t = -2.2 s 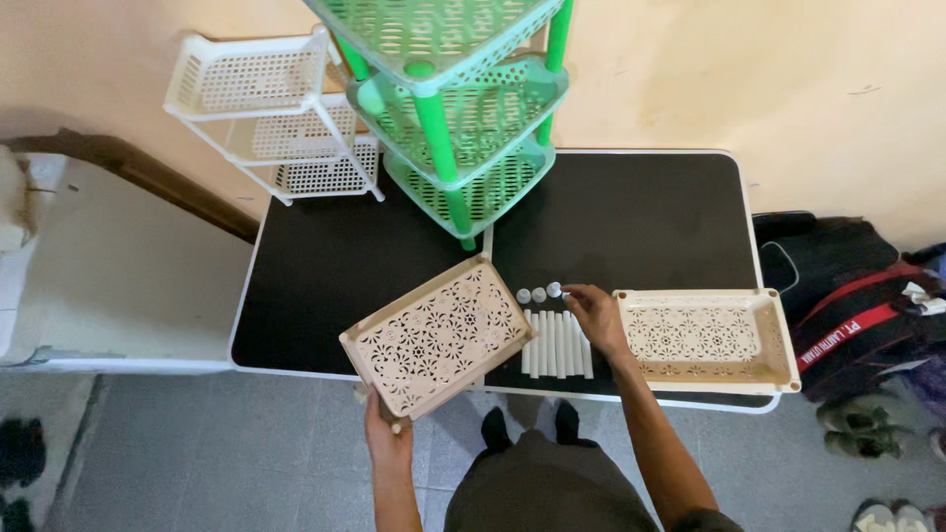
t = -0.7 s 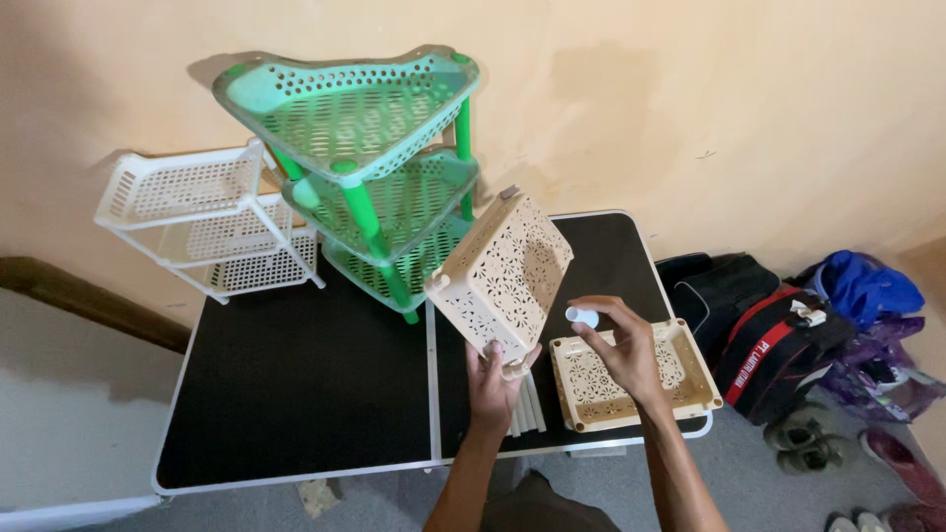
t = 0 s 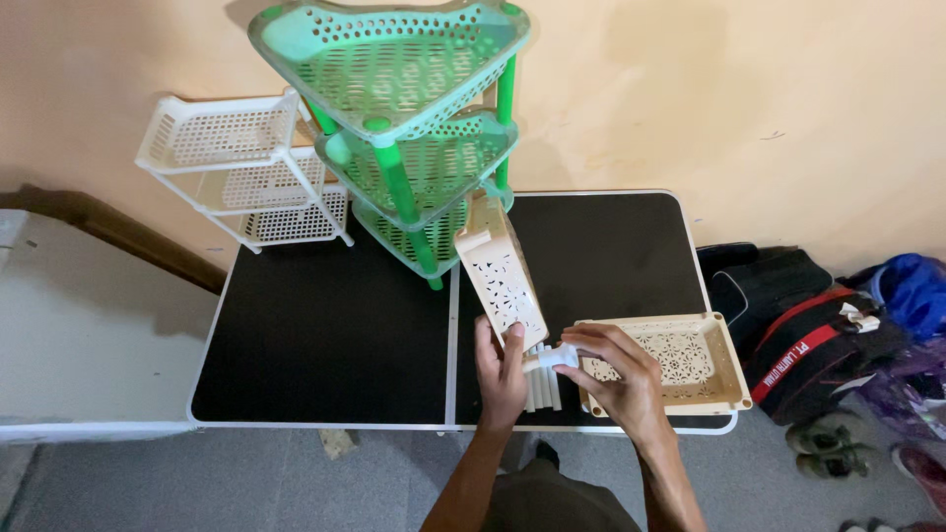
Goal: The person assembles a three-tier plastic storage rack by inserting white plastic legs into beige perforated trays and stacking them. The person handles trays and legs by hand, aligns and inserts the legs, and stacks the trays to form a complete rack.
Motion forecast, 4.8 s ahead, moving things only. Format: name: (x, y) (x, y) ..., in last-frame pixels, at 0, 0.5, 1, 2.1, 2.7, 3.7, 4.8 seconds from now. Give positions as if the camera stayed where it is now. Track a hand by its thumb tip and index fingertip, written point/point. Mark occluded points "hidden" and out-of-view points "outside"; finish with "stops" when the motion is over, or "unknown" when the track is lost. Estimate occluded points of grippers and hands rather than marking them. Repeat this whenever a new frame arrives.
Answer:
beige perforated tray: (500, 273) (504, 288) (538, 273) (389, 362) (324, 425) (416, 348) (407, 353)
white plastic foot: (557, 356) (541, 370) (563, 389) (479, 292) (371, 320) (496, 260) (506, 333)
white plastic foot: hidden hidden hidden (539, 330) hidden (591, 299) (514, 351)
left hand: (515, 330)/(516, 317) (513, 347)/(516, 333) (532, 369)/(527, 343) (452, 409)/(448, 389) (399, 414)/(388, 400) (496, 371)/(496, 351) (450, 356)/(443, 343)
right hand: (559, 368)/(566, 341) (542, 377)/(549, 360) (592, 335)/(564, 319) (568, 293)/(557, 288) (507, 330)/(507, 317) (578, 306)/(585, 264) (533, 360)/(529, 339)

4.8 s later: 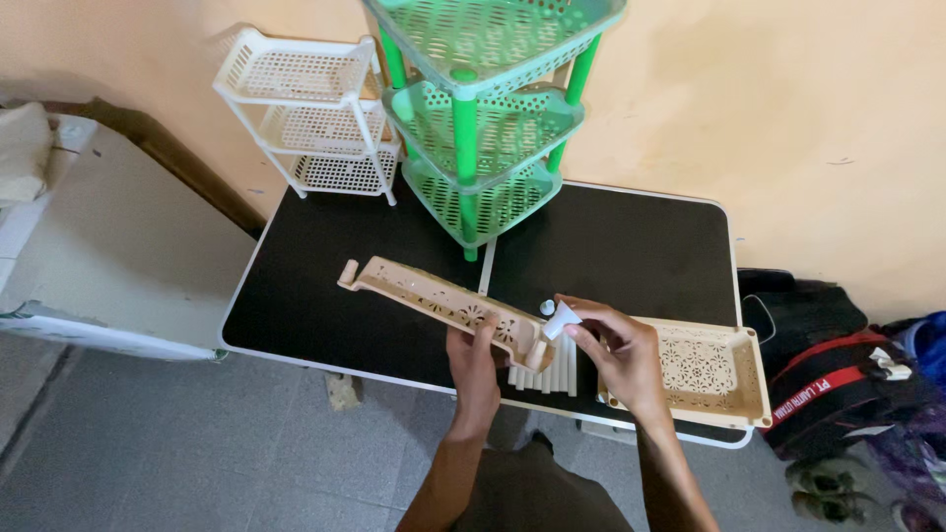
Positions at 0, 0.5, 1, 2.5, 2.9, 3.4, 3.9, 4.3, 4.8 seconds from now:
beige perforated tray: (448, 309) (461, 287) (477, 280) (420, 318) (376, 366) (422, 309) (458, 286) (462, 291) (453, 311)
white plastic foot: (547, 307) (571, 302) (598, 295) (329, 398) (325, 387) (320, 373) (351, 342) (346, 330) (351, 271)
white plastic foot: (560, 321) (553, 349) (541, 370) (314, 273) (278, 329) (322, 242) (364, 215) (377, 225) (421, 245)
white plastic foot: (569, 313) (569, 313) (569, 313) (569, 313) (579, 277) (596, 218) (674, 242) (668, 249) (557, 327)
left hand: (491, 319)/(482, 307) (504, 318)/(494, 300) (496, 337)/(491, 316) (495, 346)/(494, 323) (450, 383)/(444, 369) (493, 349)/(488, 325) (523, 334)/(524, 317) (516, 331)/(518, 307) (466, 331)/(476, 309)
right hand: (572, 336)/(570, 316) (560, 361)/(558, 345) (597, 352)/(588, 325) (571, 292)/(578, 278) (552, 320)/(550, 310) (594, 234)/(606, 211) (693, 245)/(683, 230) (678, 252)/(677, 235) (563, 347)/(548, 311)

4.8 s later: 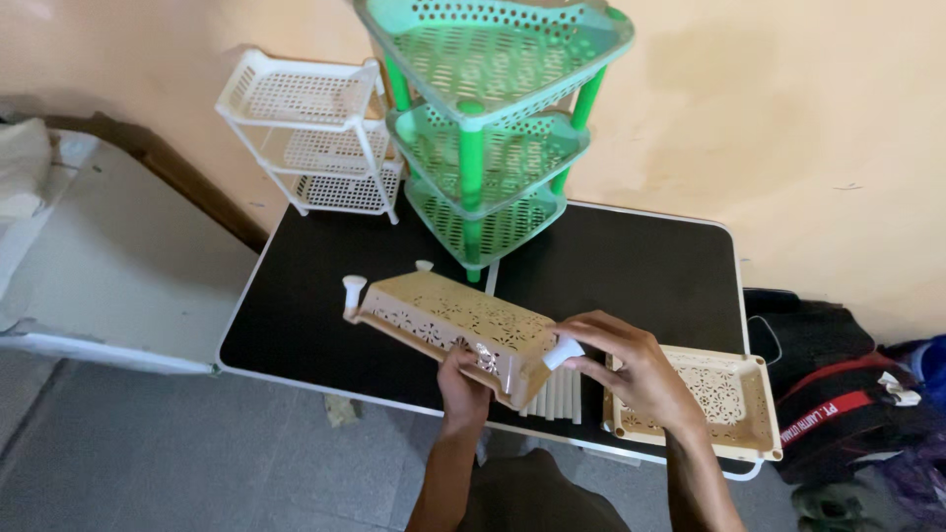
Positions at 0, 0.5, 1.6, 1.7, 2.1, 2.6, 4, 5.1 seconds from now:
beige perforated tray: (455, 331) (447, 316) (537, 310) (536, 316) (528, 328) (555, 313) (538, 309) (566, 296)
white plastic foot: (353, 290) (351, 243) (523, 234) (522, 241) (536, 220) (552, 210) (502, 211) hidden
white plastic foot: (424, 266) hidden hidden hidden (631, 271) (648, 251) (603, 222) (551, 208)
white plastic foot: (562, 352) (535, 375) (574, 346) (563, 339) (429, 345) (464, 346) (459, 361) hidden
white plastic foot: hidden hidden hidden hidden hidden hidden (691, 277) (622, 315)
left hand: (468, 352)/(479, 329) (468, 344)/(474, 308) (541, 334)/(557, 332) (545, 335)/(544, 320) (415, 346)/(454, 320) (558, 404)/(559, 377) (567, 396)/(564, 376) (547, 305)/(556, 289)
right hand: (567, 373)/(552, 336) (544, 395)/(542, 352) (572, 357)/(585, 328) (559, 365)/(573, 324) (642, 330)/(666, 313) (613, 330)/(601, 309) (671, 289)/(692, 269) (599, 321)/(615, 298)

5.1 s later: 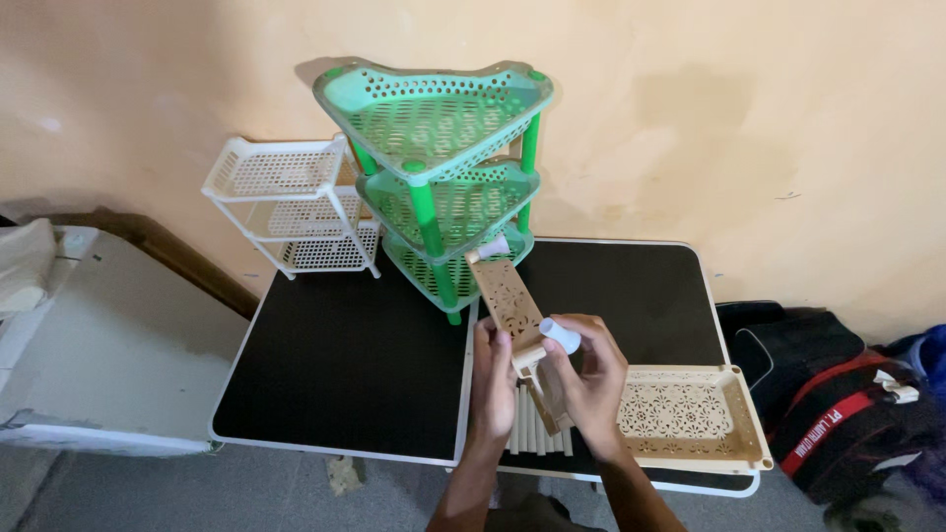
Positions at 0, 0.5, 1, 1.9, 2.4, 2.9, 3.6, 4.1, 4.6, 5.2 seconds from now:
beige perforated tray: (517, 325) (520, 323) (530, 322) (598, 347) (574, 366) (573, 377) (476, 378) (435, 394) (439, 395) (420, 392)
white plastic foot: (492, 247) (499, 238) (516, 238) hidden hidden hidden hidden hidden hidden hidden
white plastic foot: (559, 335) (535, 338) (538, 351) hidden hidden hidden hidden hidden hidden hidden
left hand: (497, 336)/(510, 320) (482, 332)/(497, 309) (493, 340)/(513, 309) (650, 441)/(646, 382) (496, 353)/(497, 348) (496, 363)/(494, 355) (389, 380)/(388, 379) (355, 394)/(352, 388) (379, 383)/(367, 373) (529, 392)/(528, 382)
right hand: (545, 345)/(555, 321) (535, 351)/(544, 316) (544, 365)/(554, 331) (697, 376)/(700, 352) (670, 374)/(680, 367) (662, 379)/(672, 370) (544, 356)/(534, 353) (483, 391)/(480, 377) (509, 386)/(520, 371) (560, 403)/(563, 390)

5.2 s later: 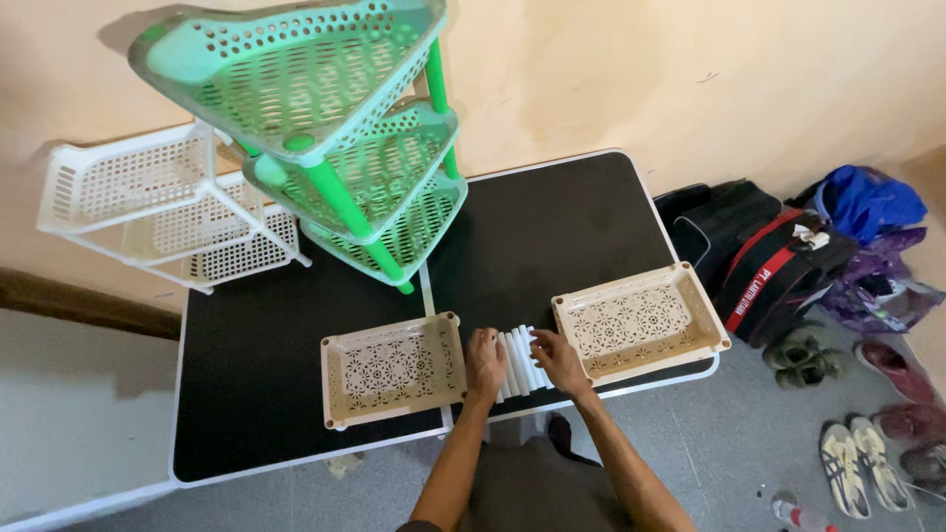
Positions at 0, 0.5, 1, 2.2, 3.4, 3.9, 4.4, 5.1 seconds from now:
beige perforated tray: (393, 369) (393, 369) (393, 369) (393, 369) (386, 375) (489, 253) (591, 248) (528, 273)
white plastic foot: hidden hidden hidden hidden (282, 369) (437, 162) (621, 113) (514, 147)
white plastic rod: hidden hidden hidden (454, 328) (399, 351) (541, 258) (659, 226) (616, 258)
left hand: (499, 343)/(496, 334) (486, 347)/(483, 330) (487, 340)/(482, 322) (460, 328)/(452, 308) (294, 428)/(293, 428) (444, 246)/(439, 225) (592, 226)/(591, 171) (555, 262)/(544, 227)
right hand: (532, 346)/(532, 331) (486, 420)/(477, 407) (488, 398)/(487, 387) (475, 333)/(464, 317) (411, 357)/(402, 344) (536, 274)/(526, 252) (633, 234)/(622, 202) (612, 256)/(595, 226)

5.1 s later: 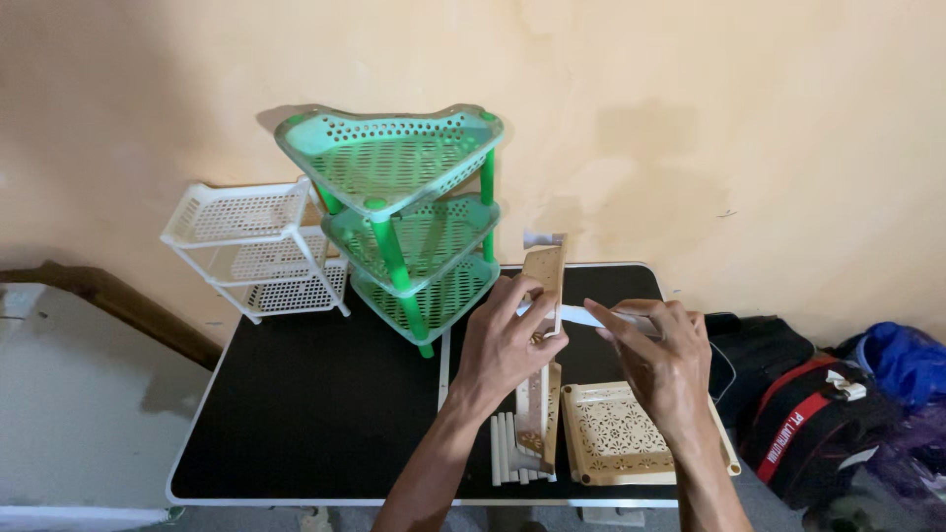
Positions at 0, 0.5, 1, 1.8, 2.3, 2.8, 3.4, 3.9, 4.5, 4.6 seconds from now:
beige perforated tray: (541, 355) (535, 377) (551, 341) (550, 351) (461, 403) (358, 435) (342, 459) (334, 457) (335, 442) (341, 432)
white plastic foot: (538, 238) (537, 261) hidden hidden hidden hidden hidden hidden hidden hidden
white plastic rod: (594, 318) (572, 337) (473, 299) (450, 339) (330, 477) outside outside outside outside outside
white plastic rod: (495, 451) (495, 451) (495, 451) (495, 451) (495, 451) (495, 451) (495, 451) (482, 439) (492, 404) (502, 375)
left hand: (559, 334)/(553, 302) (561, 351)/(549, 323) (475, 317)/(458, 303) (503, 420)/(486, 391) (535, 465)/(533, 471) (454, 453)/(441, 434) (429, 483)/(423, 467) (418, 482)/(417, 470) (427, 467)/(427, 452) (442, 454)/(440, 442)
right hand: (604, 332)/(590, 304) (584, 346)/(583, 327) (670, 320)/(689, 285) (655, 357)/(645, 347) (569, 370)/(569, 340) (473, 428)/(461, 404) (488, 456)/(497, 449) (481, 463)/(494, 461) (487, 430)/(498, 431) (498, 405)/(505, 406)

